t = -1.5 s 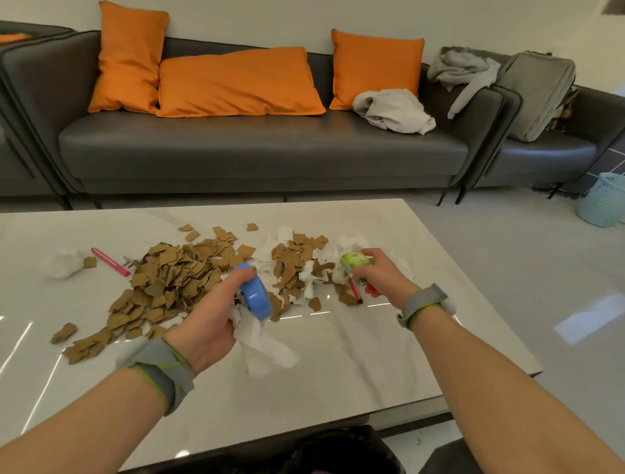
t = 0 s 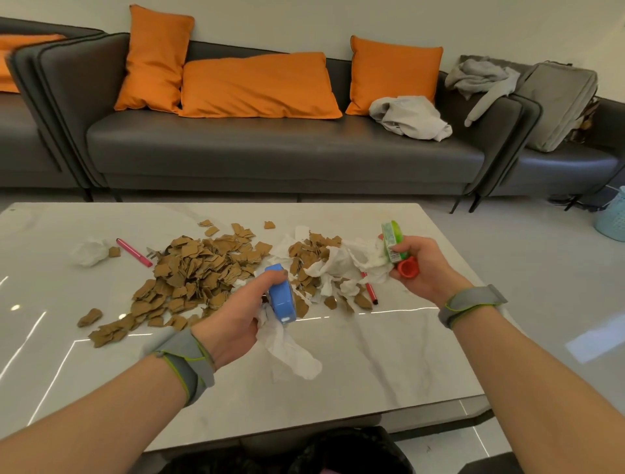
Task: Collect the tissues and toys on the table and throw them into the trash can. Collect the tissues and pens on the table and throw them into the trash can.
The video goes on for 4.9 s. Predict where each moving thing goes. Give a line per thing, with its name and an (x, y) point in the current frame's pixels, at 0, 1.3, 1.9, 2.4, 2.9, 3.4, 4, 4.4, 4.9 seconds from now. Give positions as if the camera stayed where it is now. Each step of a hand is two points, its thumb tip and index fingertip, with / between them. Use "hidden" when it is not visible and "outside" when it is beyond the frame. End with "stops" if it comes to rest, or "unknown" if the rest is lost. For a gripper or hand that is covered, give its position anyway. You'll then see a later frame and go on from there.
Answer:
blue toy clock: (280, 293) (320, 440) (294, 347) (259, 298) (308, 367) (327, 470) outside hidden hidden
long white tissue: (288, 349) outside (293, 420) (250, 371) (282, 442) outside outside outside outside
green and red toys with tissue: (395, 249) (379, 414) (399, 367) (386, 368) (385, 391) (375, 446) outside outside outside
left hand: (287, 274)/(287, 283) (332, 413)/(346, 440) (294, 329)/(302, 332) (266, 284)/(266, 289) (307, 344)/(321, 363) (329, 439)/(342, 468) (333, 455)/(337, 469) (340, 443)/(343, 458) (262, 365)/(271, 357)
right hand: (393, 251)/(379, 244) (375, 427)/(366, 422) (390, 371)/(384, 360) (376, 371)/(370, 363) (373, 393)/(367, 396) (359, 455)/(366, 453) outside (349, 456)/(361, 452) (336, 341)/(329, 341)

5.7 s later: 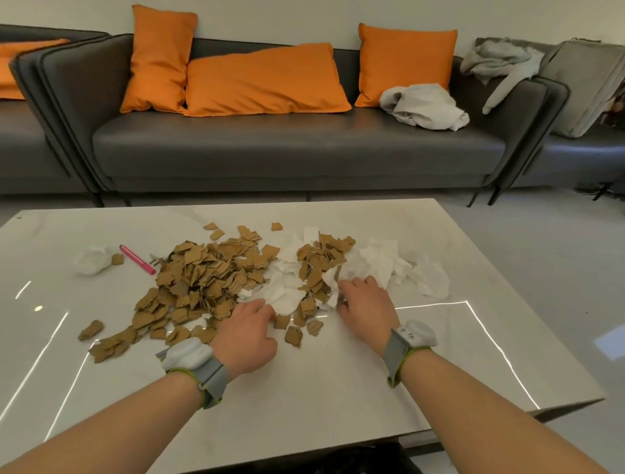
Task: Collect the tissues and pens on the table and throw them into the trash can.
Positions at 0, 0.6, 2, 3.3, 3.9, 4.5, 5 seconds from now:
large bunch of white tissues: (374, 262) (352, 278) (363, 282) (387, 273) (384, 264) (430, 276) (444, 263)
white tissue sheet: (278, 290) (280, 284) (280, 290) (289, 299) (290, 312) (302, 312) (265, 302)
red pen: (386, 298) (386, 298) (386, 298) (386, 298) (386, 298) (386, 298) (389, 285)
left hand: (269, 335)/(277, 315) (261, 295)/(269, 292) (270, 297)/(264, 288) (280, 303)/(276, 295) (280, 313)/(278, 308) (284, 325)/(305, 309) (398, 280)/(375, 272)
right hand: (339, 298)/(340, 286) (360, 262)/(374, 276) (372, 271)/(366, 265) (411, 260)/(412, 255) (396, 274)/(397, 273) (443, 267)/(440, 273) unknown

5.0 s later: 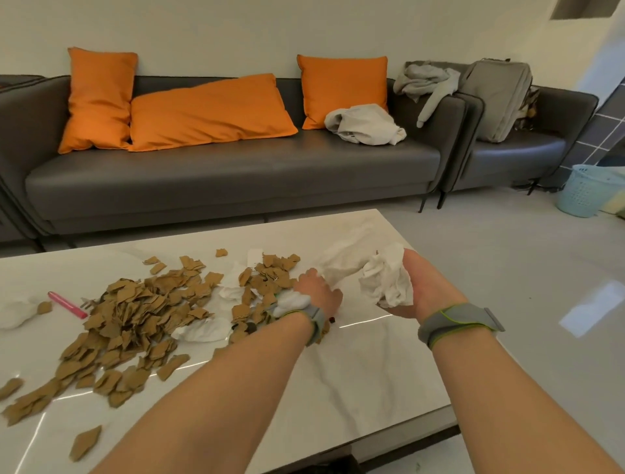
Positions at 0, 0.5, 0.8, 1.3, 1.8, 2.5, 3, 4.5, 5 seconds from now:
large bunch of white tissues: (372, 269) (390, 255) (379, 297) (340, 296) (319, 290) (307, 306) (305, 318) outside outside
white tissue sheet: (205, 329) (205, 329) (205, 329) hidden hidden (226, 332) (204, 307) outside outside
red pen: (322, 294) (333, 283) (335, 284) (268, 251) (241, 275) (225, 319) (167, 279) outside outside
left hand: (335, 289)/(316, 285) (324, 298)/(314, 283) (326, 296)/(324, 294) (265, 265)/(269, 263) (230, 282)/(231, 282) (210, 332)/(213, 319) (184, 307)/(186, 296) outside outside

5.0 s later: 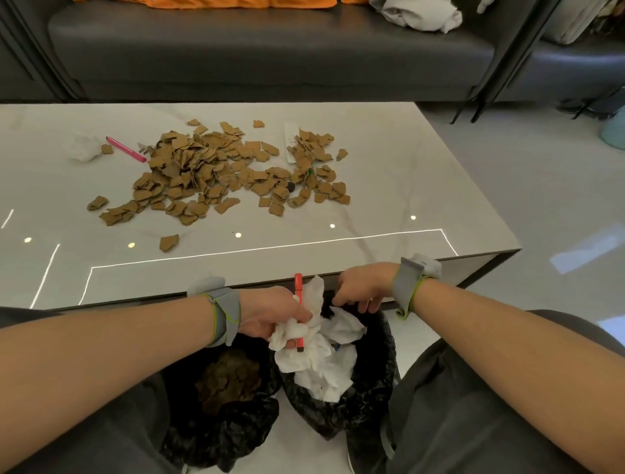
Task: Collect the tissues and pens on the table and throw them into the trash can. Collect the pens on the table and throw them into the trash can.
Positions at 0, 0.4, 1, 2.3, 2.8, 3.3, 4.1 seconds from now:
white tissue sheet: (301, 337) (320, 365) stops
red pen: (299, 311) (330, 334) hidden hidden hidden hidden hidden
pink pen: (126, 149) (126, 149) (126, 149) (126, 149) (126, 149) (126, 149) (135, 160)
long white plastic piece: (291, 141) (291, 141) (291, 141) (291, 141) (243, 129) (187, 104) (159, 113)
left hand: (311, 320)/(312, 321) (340, 301)/(326, 308) (311, 245)/(316, 245) (252, 204)/(255, 191) (213, 168)/(212, 161) (92, 140)/(67, 126) (118, 153)/(127, 147)
right hand: (332, 302)/(341, 299) (349, 286)/(352, 289) (323, 237)/(319, 243) (280, 150)/(295, 147) (241, 123)/(254, 137) (180, 110)/(187, 115) (162, 114)/(161, 111)

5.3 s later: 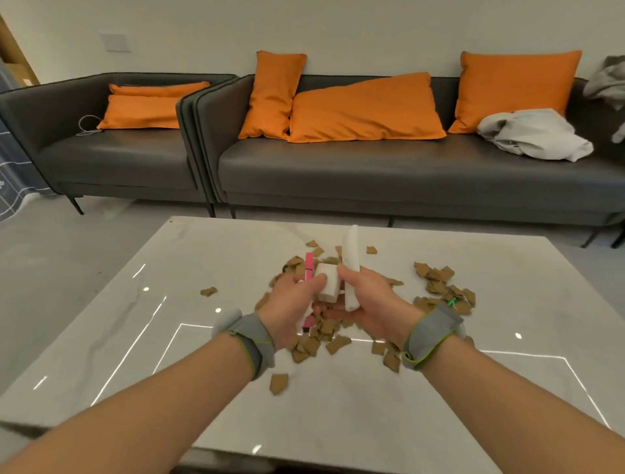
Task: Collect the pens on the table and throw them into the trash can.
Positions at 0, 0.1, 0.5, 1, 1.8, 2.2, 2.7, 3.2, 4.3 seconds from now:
pink pen: (309, 283) (327, 305) (395, 450) outside outside outside hidden hidden hidden
long white plastic piece: (352, 264) (367, 277) (441, 399) outside outside outside outside hidden hidden
white charger plug: (328, 281) (347, 301) outside outside hidden hidden hidden hidden hidden
green pen: (452, 302) (452, 302) (452, 302) (452, 302) (452, 302) (452, 302) (452, 302) (443, 306) (451, 315)
left hand: (325, 277)/(321, 287) (344, 298)/(337, 309) (417, 462)/(415, 465) outside (362, 391)/(361, 369) (352, 384)/(353, 363) (362, 387)/(363, 367) (363, 388)/(364, 370) (364, 409)/(361, 389)
right hand: (337, 267)/(327, 272) (347, 289)/(339, 297) outside/(446, 455) outside (457, 358)/(448, 345) (422, 341)/(409, 330) (406, 334)/(410, 325) (454, 316)/(452, 304) (449, 316)/(452, 303)

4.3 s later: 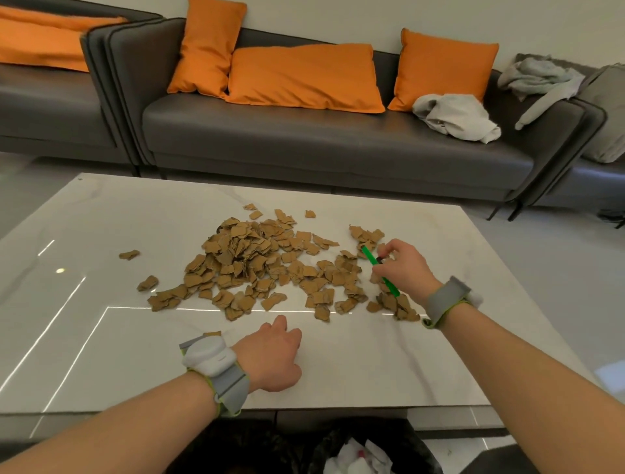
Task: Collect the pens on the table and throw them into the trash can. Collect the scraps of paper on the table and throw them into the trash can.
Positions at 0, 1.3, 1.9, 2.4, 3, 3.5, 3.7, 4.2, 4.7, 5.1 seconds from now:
green pen: (380, 271) outside stops
handful of brown paper scraps: (347, 274) (361, 281) (334, 285) (326, 295) (298, 310) (306, 310) (305, 315) (303, 315) (321, 294) (319, 293)
left hand: (296, 357)/(295, 340) (273, 326)/(256, 285) (288, 323)/(287, 284) (290, 317)/(278, 264) (295, 324)/(280, 282) (295, 348)/(294, 279) (301, 343)/(301, 292) (291, 325)/(289, 310) (273, 303)/(276, 292) (270, 308)/(269, 296)
right hand: (377, 269)/(380, 258) (376, 301)/(385, 290) (353, 244)/(356, 229) (337, 251)/(332, 240) (295, 294)/(286, 279) (310, 337)/(330, 284) (300, 338)/(305, 282) (294, 327)/(296, 313) (308, 307)/(316, 304) (304, 310)/(306, 302)

